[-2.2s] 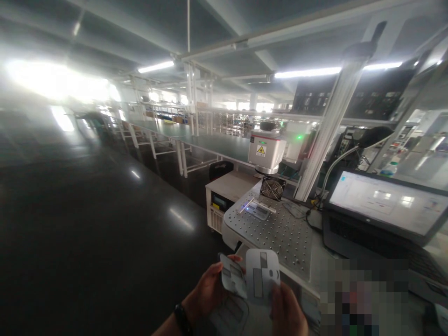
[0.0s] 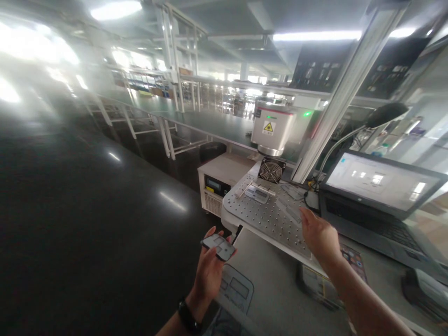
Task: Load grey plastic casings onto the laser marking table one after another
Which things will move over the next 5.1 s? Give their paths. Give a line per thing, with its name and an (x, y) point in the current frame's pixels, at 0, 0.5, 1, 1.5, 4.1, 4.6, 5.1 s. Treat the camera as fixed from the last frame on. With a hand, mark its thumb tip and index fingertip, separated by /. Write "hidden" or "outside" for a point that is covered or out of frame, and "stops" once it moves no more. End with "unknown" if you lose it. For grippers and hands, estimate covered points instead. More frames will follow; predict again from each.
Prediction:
stack of grey plastic casings: (218, 246) (215, 255) (212, 248) (217, 248) hidden hidden (218, 244)
grey plastic casing: (290, 207) (259, 191) (279, 232) (264, 208) (259, 194) stops
grey plastic casing: (257, 193) (257, 193) (252, 239) (252, 262) stops
left hand: (214, 245)/(216, 230) (216, 262)/(203, 238) (215, 252)/(202, 234) (220, 250)/(207, 232) unknown
right hand: (302, 218)/(299, 212) (270, 190)/(266, 188) (286, 236)/(278, 233) (279, 223)/(269, 215) unknown

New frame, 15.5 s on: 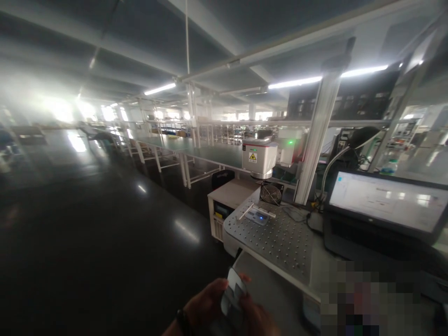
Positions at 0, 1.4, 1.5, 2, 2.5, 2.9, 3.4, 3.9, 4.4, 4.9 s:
left hand: (228, 281)/(244, 283) (229, 279)/(246, 278) (229, 279)/(246, 277) (229, 282)/(247, 281) (231, 279)/(251, 281) (229, 280)/(246, 276) (229, 281)/(245, 273) stops
right hand: (248, 309)/(238, 303) (252, 322)/(241, 301) (252, 321)/(241, 301) (246, 321)/(239, 302) (240, 326)/(234, 307) (244, 325)/(236, 302) (245, 321)/(238, 302) stops

